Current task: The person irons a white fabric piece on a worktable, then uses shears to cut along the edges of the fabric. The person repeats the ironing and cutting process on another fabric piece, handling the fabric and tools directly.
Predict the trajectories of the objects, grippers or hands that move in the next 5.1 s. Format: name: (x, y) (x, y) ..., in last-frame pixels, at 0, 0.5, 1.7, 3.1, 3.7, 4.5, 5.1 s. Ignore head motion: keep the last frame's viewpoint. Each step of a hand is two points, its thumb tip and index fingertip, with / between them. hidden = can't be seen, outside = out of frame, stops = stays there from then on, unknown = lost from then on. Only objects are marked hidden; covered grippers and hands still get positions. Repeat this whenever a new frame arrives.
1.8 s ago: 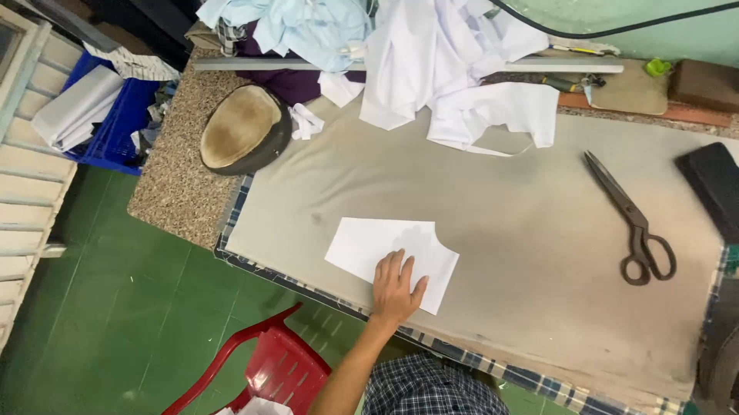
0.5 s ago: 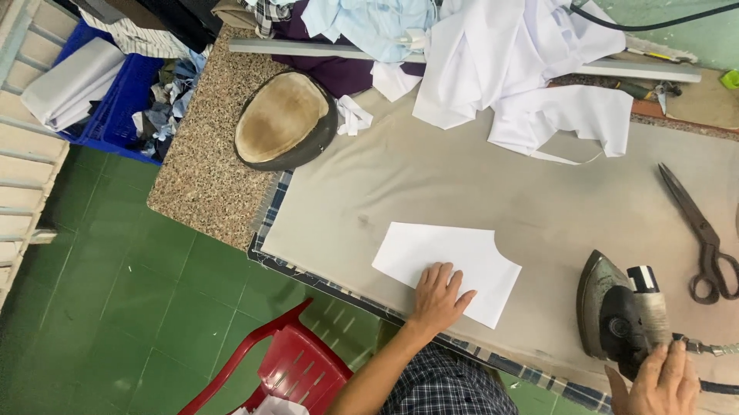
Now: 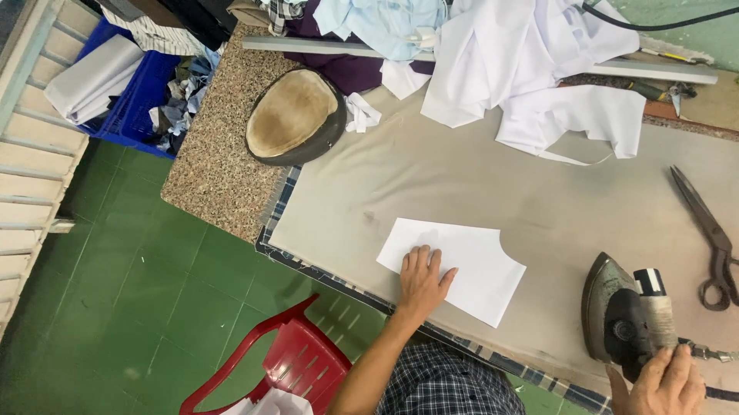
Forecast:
left hand: (456, 269)/(438, 253) (501, 301)/(489, 278) (443, 272)/(425, 261) (485, 296)/(468, 278) (447, 276)/(430, 261) (442, 281)/(426, 268) (448, 283)/(433, 267)

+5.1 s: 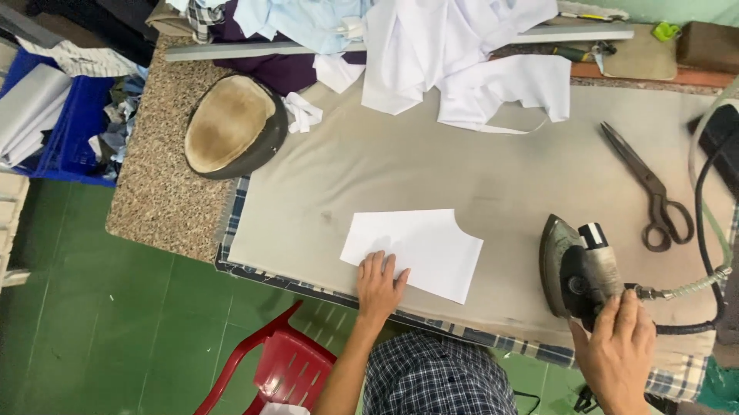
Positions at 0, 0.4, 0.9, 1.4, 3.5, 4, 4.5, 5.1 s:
metal steam iron: (580, 272) (574, 272) (491, 244) (454, 239) outside outside hidden hidden
large dark tailor's shears: (652, 186) (652, 186) (652, 186) (652, 186) (652, 186) (652, 186) (645, 190) (583, 242)
left hand: (409, 269)/(392, 256) (417, 273)/(404, 254) (397, 248)/(381, 221) (399, 239)/(377, 211) (522, 271)/(502, 234) (429, 293)/(405, 266) (331, 240)/(305, 216) (330, 205)/(316, 177)
right hand: (570, 319)/(617, 297) (598, 310)/(618, 283) (478, 233)/(502, 219) (433, 226)/(458, 228) outside (699, 270)/(708, 235) (630, 235)/(656, 202) (557, 250)/(574, 261)

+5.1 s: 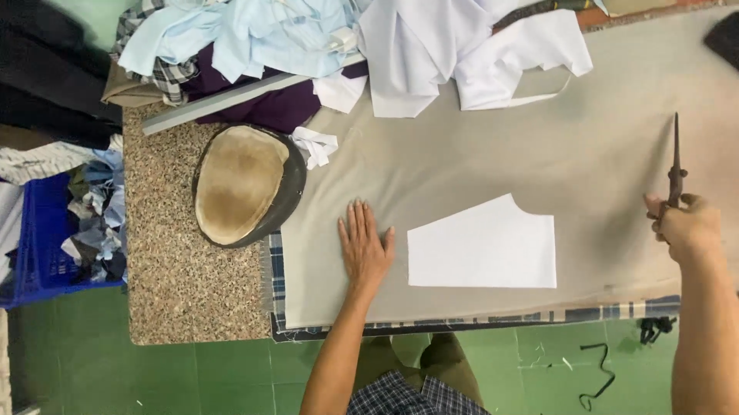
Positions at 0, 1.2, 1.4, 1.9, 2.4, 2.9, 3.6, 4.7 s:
large dark tailor's shears: (676, 179) (417, 333) (415, 331) (416, 332) (423, 352) (419, 337) (415, 311) (417, 299)
left hand: (392, 228)/(365, 203) (386, 279)/(387, 278) (385, 279)/(387, 277) (385, 280)/(387, 276) (408, 283)/(401, 270) (406, 278)/(399, 277) stops
right hand: (648, 196)/(666, 201) (423, 376)/(404, 368) (419, 372)/(402, 360) (419, 374)/(404, 370) (436, 407)/(436, 394) (426, 391)/(410, 390) (416, 352)/(404, 348) (421, 342)/(406, 339)

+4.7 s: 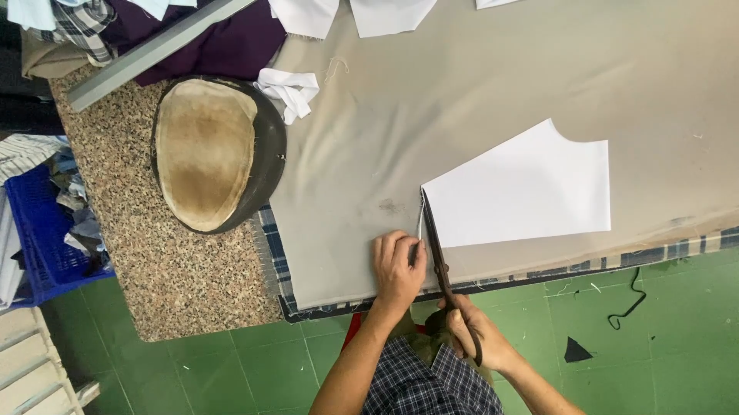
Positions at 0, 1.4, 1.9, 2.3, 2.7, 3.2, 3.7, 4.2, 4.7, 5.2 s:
white fabric piece with a curved cutout: (522, 193) (522, 193) (522, 193) (530, 195) (527, 200) (596, 91) (563, 154) (581, 151) (570, 146) (570, 146)
large dark tailor's shears: (441, 269) outside outside outside outside outside outside outside outside outside
thin white fabric strip: (420, 219) (326, 204) stops
left hand: (421, 242)/(416, 243) (621, 192)/(587, 182) (499, 162)/(478, 141) (507, 168)/(497, 165) (480, 190)/(478, 189) (542, 148)/(551, 144) (527, 200)/(536, 195) (589, 199)/(579, 179) (624, 159)/(613, 142) (631, 192)/(599, 189)
right hand: (451, 314)/(433, 309) outside outside (583, 165)/(582, 115) (577, 159)/(580, 151) (738, 94)/(738, 99) (660, 174)/(664, 158) outside outside outside

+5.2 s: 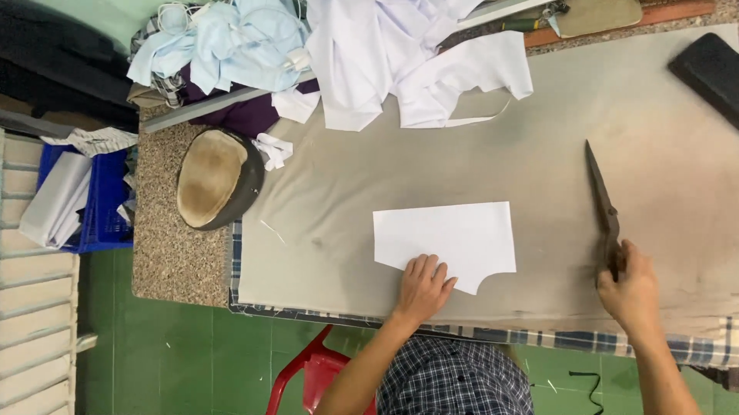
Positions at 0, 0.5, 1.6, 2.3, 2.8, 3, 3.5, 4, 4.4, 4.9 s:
large dark tailor's shears: (608, 218) (551, 342) (444, 374) (446, 350) (447, 353) (447, 353) (449, 344) (441, 341) (442, 337) (438, 330)
left hand: (457, 277)/(443, 269) (447, 277)/(439, 263) (470, 266)/(474, 255) stops
right hand: (606, 272)/(624, 242) (525, 377)/(543, 369) (426, 410)/(422, 394) (424, 382)/(422, 371) (422, 386)/(416, 382) (428, 390)/(419, 380) (424, 377)/(416, 380) (415, 369)/(407, 371) (417, 367)/(407, 367) (410, 353)/(402, 350)

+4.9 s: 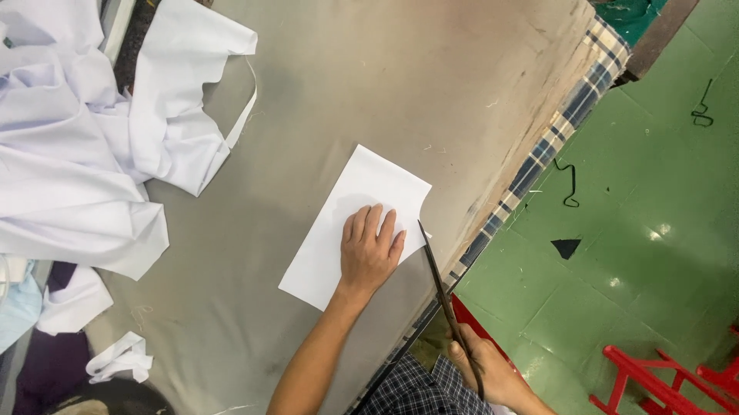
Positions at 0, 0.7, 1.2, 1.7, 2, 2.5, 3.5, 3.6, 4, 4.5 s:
large dark tailor's shears: (445, 300) (437, 301) (426, 305) (419, 298) (412, 298) (411, 296) (397, 291) (398, 289) (397, 284) (393, 281)
left hand: (401, 228)/(392, 213) (408, 215)/(416, 204) (405, 214)/(419, 199) (403, 214)/(419, 193) (403, 214)/(420, 191) (403, 214)/(419, 189) (400, 211)/(420, 190) stops
right hand: (449, 347)/(441, 344) (438, 349)/(435, 354) (423, 348)/(415, 349) (410, 340)/(401, 338) (399, 336)/(390, 342) (399, 337)/(389, 335) (378, 324)/(372, 325) (379, 322)/(373, 323) (376, 317)/(370, 327) (371, 313)/(364, 314)

